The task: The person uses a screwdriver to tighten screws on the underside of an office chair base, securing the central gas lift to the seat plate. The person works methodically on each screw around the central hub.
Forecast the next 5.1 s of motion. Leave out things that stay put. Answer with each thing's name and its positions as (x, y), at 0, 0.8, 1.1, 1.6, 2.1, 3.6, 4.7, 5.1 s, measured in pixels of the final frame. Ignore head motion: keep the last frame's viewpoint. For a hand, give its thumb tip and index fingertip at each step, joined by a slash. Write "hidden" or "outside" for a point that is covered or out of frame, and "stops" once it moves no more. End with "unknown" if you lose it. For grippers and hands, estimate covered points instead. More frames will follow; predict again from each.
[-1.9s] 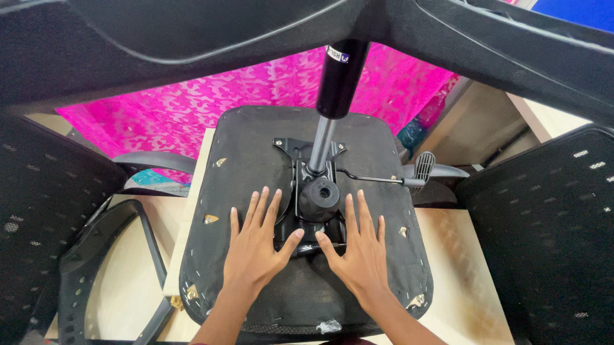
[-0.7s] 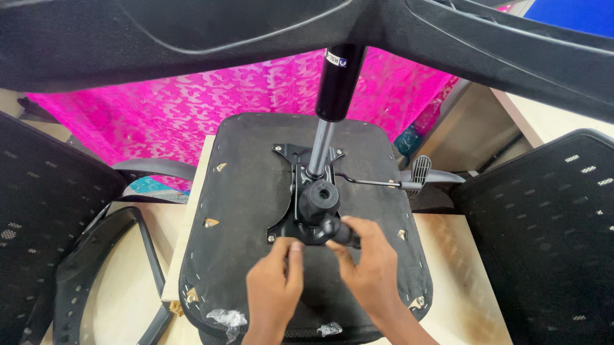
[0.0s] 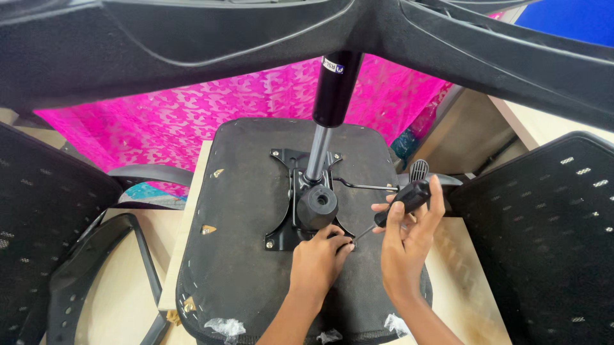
black-handled screwdriver: (394, 210) (394, 211) (395, 211) (388, 207) (386, 209) (386, 207) stops
left hand: (351, 245)/(348, 242) (351, 247)/(348, 244) (353, 248)/(349, 243) (353, 246)/(350, 242) (352, 246)/(350, 243) (352, 246)/(347, 243) (374, 245)/(360, 220) (374, 220)/(371, 194)
right hand: (395, 205)/(433, 178) (389, 204)/(418, 180) (389, 204)/(419, 179) (390, 198)/(405, 170) (397, 194)/(405, 170) (398, 193)/(406, 160) (393, 190)/(402, 165) (379, 202)/(392, 174)

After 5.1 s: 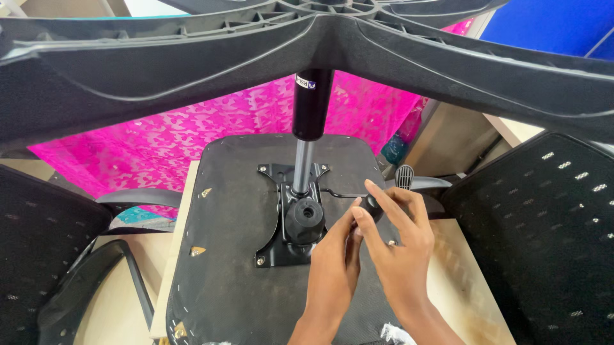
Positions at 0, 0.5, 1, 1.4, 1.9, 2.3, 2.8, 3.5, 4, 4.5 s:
left hand: (359, 231)/(356, 205) (371, 234)/(359, 191) (373, 233)/(364, 195) (379, 233)/(364, 194) (376, 232)/(364, 197) (373, 232)/(362, 199) (369, 232)/(361, 196) (376, 231)/(367, 194) (372, 229)/(364, 195) (371, 226)/(360, 198)
right hand: (361, 214)/(372, 185) (370, 209)/(377, 180) (377, 213)/(384, 181) (376, 214)/(390, 177) (378, 211)/(381, 181) (374, 208)/(372, 182) (370, 209)/(378, 179) (378, 208)/(385, 175) (376, 202)/(381, 175) (370, 207)/(380, 179)

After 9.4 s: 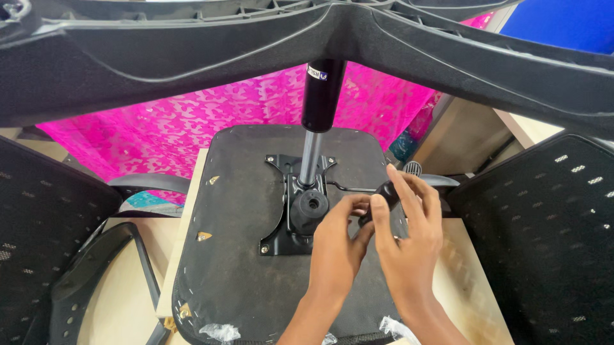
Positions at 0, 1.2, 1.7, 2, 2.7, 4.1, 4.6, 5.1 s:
left hand: (378, 221)/(369, 197) (389, 221)/(379, 188) (381, 219)/(367, 187) (382, 219)/(373, 185) (383, 221)/(374, 184) (375, 222)/(367, 189) (376, 232)/(365, 197) (376, 231)/(363, 198)
right hand: (381, 199)/(393, 170) (394, 197)/(401, 169) (374, 199)/(390, 170) (383, 195)/(395, 168) (388, 195)/(404, 162) (378, 202)/(387, 173) (378, 203)/(387, 179) (391, 202)/(395, 174)

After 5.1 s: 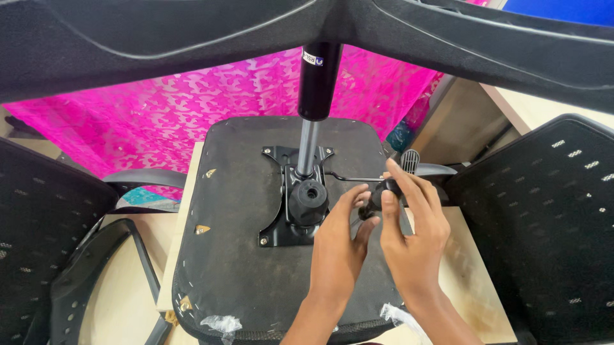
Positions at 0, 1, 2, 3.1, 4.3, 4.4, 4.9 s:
left hand: (374, 221)/(360, 189) (348, 245)/(344, 229) (346, 242)/(342, 226) (347, 241)/(345, 230) stops
right hand: (388, 192)/(391, 164) (378, 187)/(388, 160) (387, 185)/(394, 159) (379, 190)/(380, 164) (379, 193)/(387, 165) (377, 191)/(386, 167) (389, 188)/(399, 153)

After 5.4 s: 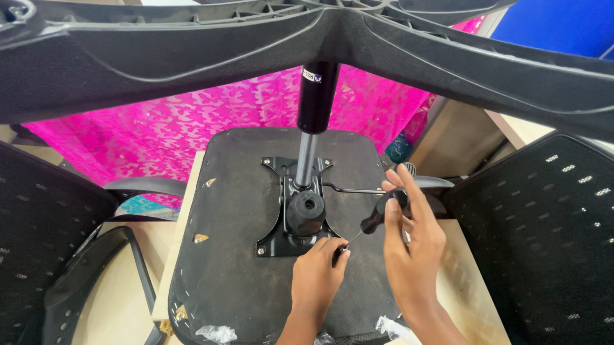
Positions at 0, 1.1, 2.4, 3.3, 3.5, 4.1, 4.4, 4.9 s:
right hand: (390, 202)/(400, 170) (380, 200)/(389, 174) (383, 204)/(393, 171) (378, 206)/(389, 176) (385, 202)/(395, 172) (374, 206)/(381, 182) (385, 203)/(388, 174) (380, 205)/(386, 179)

